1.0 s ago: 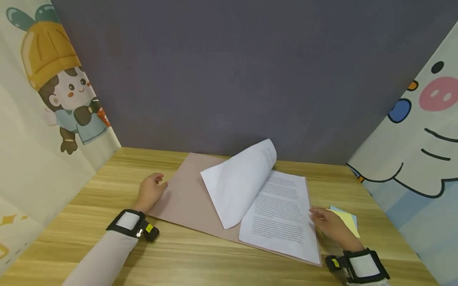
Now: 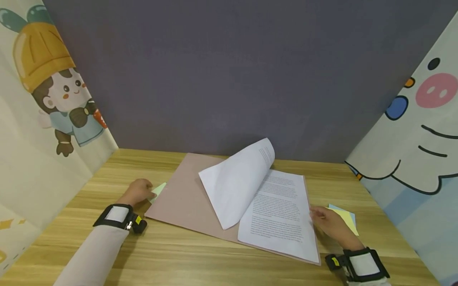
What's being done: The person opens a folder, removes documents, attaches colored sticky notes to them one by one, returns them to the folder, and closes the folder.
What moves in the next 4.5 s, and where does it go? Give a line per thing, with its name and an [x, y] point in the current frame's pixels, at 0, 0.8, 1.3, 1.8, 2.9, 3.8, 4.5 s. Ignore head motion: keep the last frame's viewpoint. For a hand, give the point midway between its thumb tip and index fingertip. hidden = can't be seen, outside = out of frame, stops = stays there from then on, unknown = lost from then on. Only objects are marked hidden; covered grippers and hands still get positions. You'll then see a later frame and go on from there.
green sticky note pad: [157, 191] [154, 191] [145, 185] [147, 173] [215, 179] [259, 199] [264, 206]
left hand: [152, 193] [146, 196] [135, 185] [136, 172] [206, 176] [251, 195] [257, 202]
right hand: [315, 215] [314, 215] [315, 215] [315, 215] [308, 212] [285, 208] [282, 211]

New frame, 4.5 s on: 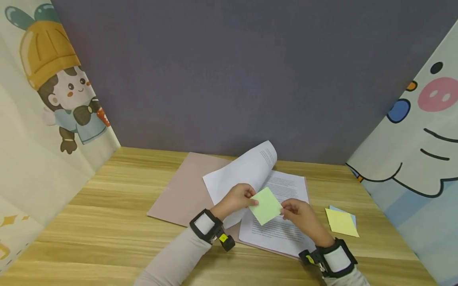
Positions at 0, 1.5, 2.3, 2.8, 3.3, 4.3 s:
green sticky note pad: [266, 206] [271, 216] [268, 217] [272, 218] [272, 210] [277, 205]
single green sticky note: hidden hidden hidden [265, 216] [262, 204] [256, 197]
left hand: [259, 202] [277, 216] [276, 216] [271, 214] [264, 206] [252, 191]
right hand: [284, 211] [278, 211] [277, 211] [278, 209] [284, 209] [296, 204]

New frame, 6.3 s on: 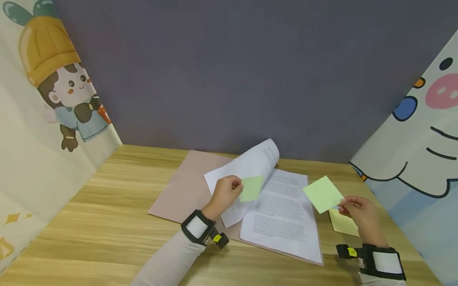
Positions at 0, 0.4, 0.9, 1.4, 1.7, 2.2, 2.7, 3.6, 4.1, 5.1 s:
green sticky note pad: [323, 195] [341, 207] [344, 216] [346, 221] stops
single green sticky note: [250, 189] [251, 190] [252, 191] [253, 192] [253, 192] [254, 192] [259, 192] [274, 197] [277, 203] [282, 205]
left hand: [244, 186] [244, 187] [245, 188] [246, 190] [247, 190] [248, 190] [253, 189] [266, 200] [268, 206] [267, 196]
right hand: [345, 201] [364, 215] [369, 227] [371, 227] [370, 224] [355, 212] [317, 201] [292, 204] [291, 202] [300, 197]

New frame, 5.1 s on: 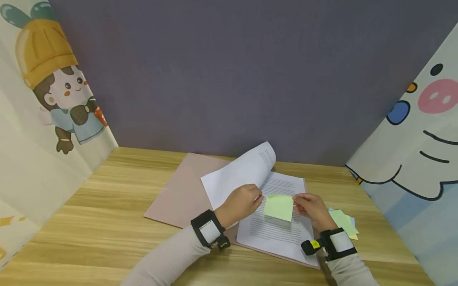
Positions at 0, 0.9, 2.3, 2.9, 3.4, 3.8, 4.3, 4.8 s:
left hand: [264, 198] [267, 206] [267, 216] [268, 215] stops
right hand: [296, 199] [288, 200] [290, 204] [290, 204] [290, 204] [289, 198] [275, 201] [271, 202]

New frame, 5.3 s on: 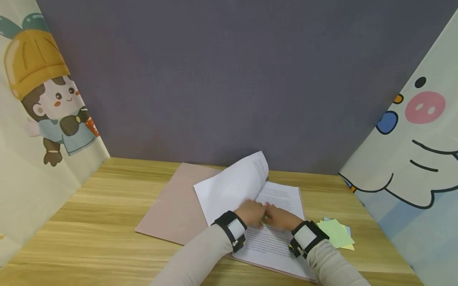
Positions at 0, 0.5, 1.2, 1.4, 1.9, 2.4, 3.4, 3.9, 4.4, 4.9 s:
white printed sheet: [230, 187] [230, 187] [230, 187] [230, 187] [230, 187] [230, 197] [242, 199] [254, 199] [276, 210] [274, 220]
left hand: [266, 223] [263, 223] [264, 223] [264, 222] [263, 208] [212, 184] [210, 195] [234, 200] [246, 205] [243, 205]
right hand: [266, 214] [278, 217] [282, 218] [283, 219] [286, 214] [300, 213] [307, 219] [307, 219] unknown

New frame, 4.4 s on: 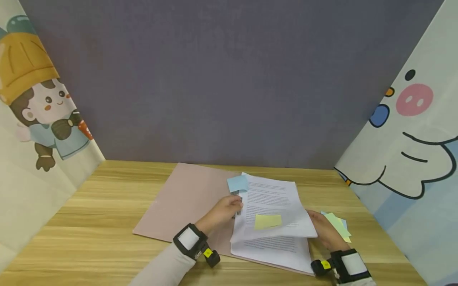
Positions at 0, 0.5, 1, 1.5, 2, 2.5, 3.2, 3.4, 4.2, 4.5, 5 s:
white printed sheet: [272, 207] [270, 216] stops
blue sticky note: [238, 184] [238, 184] [238, 184] [239, 182] [241, 181] [243, 180] [254, 175] [262, 179] [269, 196] [268, 199] [267, 201]
left hand: [243, 203] [240, 202] [230, 191] [230, 185] [233, 184] [237, 184] [252, 185] [258, 190] [263, 209] [260, 205] [259, 209]

